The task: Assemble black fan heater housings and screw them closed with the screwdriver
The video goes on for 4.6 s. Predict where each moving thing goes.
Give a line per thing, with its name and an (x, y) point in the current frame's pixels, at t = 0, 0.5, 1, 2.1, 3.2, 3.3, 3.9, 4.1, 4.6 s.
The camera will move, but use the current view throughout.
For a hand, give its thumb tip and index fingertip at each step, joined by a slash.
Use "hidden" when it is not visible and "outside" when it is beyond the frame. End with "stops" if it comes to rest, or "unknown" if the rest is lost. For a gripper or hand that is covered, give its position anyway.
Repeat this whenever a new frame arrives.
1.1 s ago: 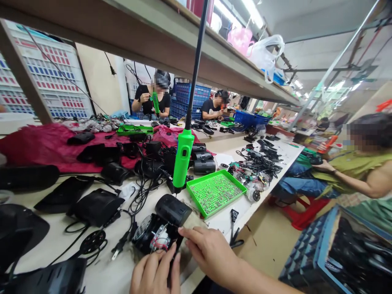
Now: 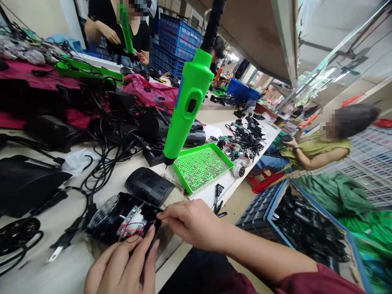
black fan heater body with power cord: (124, 222) (125, 221) (129, 218) (132, 231) (132, 231) (132, 231) (132, 231) (132, 231) (141, 238)
black curved vented housing cover: (150, 186) (150, 186) (150, 186) (148, 185) (155, 176) (157, 178) (132, 220) (137, 216) (146, 224)
right hand: (165, 222)/(157, 223) (168, 228)/(157, 219) (173, 222)/(161, 220) (159, 195)/(153, 180) (160, 197)/(165, 170) (161, 203)/(167, 171) (135, 259)/(139, 210) (142, 250)/(144, 204) (158, 263)/(157, 211)

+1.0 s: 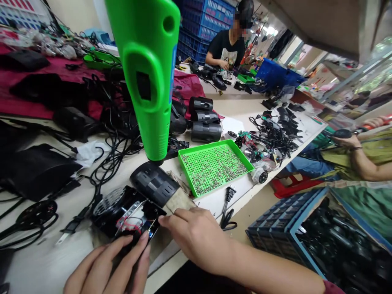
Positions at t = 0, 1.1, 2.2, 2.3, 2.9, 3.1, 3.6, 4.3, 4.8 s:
black fan heater body with power cord: (127, 216) (125, 235) (125, 235) (125, 235) (125, 235) (125, 235) (131, 247) (138, 238) (136, 232)
black curved vented housing cover: (154, 183) (152, 183) (157, 176) (157, 179) (127, 223) (136, 217) (142, 228) (144, 222) (140, 218)
left hand: (141, 253)/(145, 241) (100, 278)/(88, 249) (101, 275)/(90, 245) (100, 275)/(89, 245) (82, 287)/(49, 260) (91, 278)/(64, 247) (97, 252)/(88, 217) (124, 212)/(111, 201) (130, 201)/(113, 194)
right hand: (170, 230)/(159, 224) (158, 198)/(155, 179) (154, 205)/(166, 171) (153, 213)/(167, 174) (120, 271)/(126, 220) (132, 256)/(137, 210) (143, 282)/(147, 223) (143, 268)/(151, 213) (140, 265)/(151, 205)

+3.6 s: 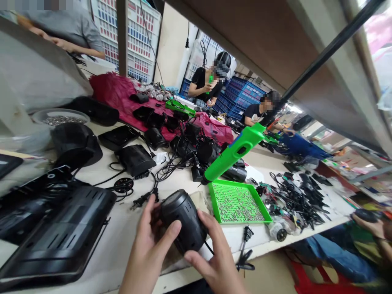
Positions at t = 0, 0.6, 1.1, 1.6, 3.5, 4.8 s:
black fan heater body with power cord: (181, 227) (185, 224) (182, 220) (183, 219) hidden (177, 236)
black curved vented housing cover: (183, 220) (186, 218) (183, 214) (184, 212) hidden (177, 234)
green electric screwdriver: (234, 153) (234, 153) (234, 153) (234, 153) (216, 156) (277, 225)
left hand: (175, 214)/(155, 196) (190, 199)/(169, 191) (190, 195)/(172, 188) (200, 205)/(164, 186) unknown
right hand: (187, 254)/(199, 213) (188, 245)/(199, 209) (182, 245)/(198, 205) (176, 245)/(201, 202) (261, 152)/(220, 149) (334, 261)/(261, 190)

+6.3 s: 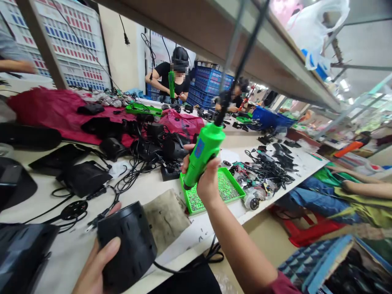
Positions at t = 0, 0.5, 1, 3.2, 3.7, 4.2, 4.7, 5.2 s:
black fan heater body with power cord: hidden hidden (131, 241) (150, 235) (144, 236) (146, 233) (152, 231) (151, 228)
black curved vented housing cover: hidden hidden (131, 239) (149, 233) (144, 234) (146, 231) (152, 229) (151, 225)
green electric screwdriver: (203, 155) (175, 128) stops
right hand: (221, 155)/(187, 145) (163, 212)/(161, 213) (151, 208)/(150, 211) (207, 228)/(204, 231) (170, 237)/(165, 238) (205, 230)/(205, 234) (186, 230)/(184, 234) (179, 233)/(172, 229)

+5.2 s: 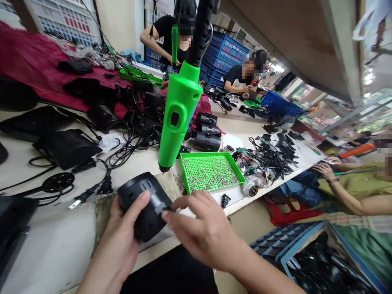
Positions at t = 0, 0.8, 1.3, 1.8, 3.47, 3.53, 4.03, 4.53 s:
black fan heater body with power cord: (145, 209) (145, 212) (149, 218) (152, 219) hidden (135, 221) (136, 223) (137, 228)
black curved vented housing cover: (145, 206) (145, 209) (149, 216) (154, 220) hidden (134, 219) (134, 221) (136, 226)
green electric screwdriver: (178, 117) (178, 117) (178, 117) (178, 117) (198, 147) (202, 149) (233, 163) (262, 168)
right hand: (176, 219)/(168, 215) (190, 218)/(191, 222) (152, 204)/(153, 205) (139, 198)/(135, 196) (180, 165)/(183, 143) (186, 163)/(187, 148) (219, 180)/(192, 149) (260, 191)/(213, 155)

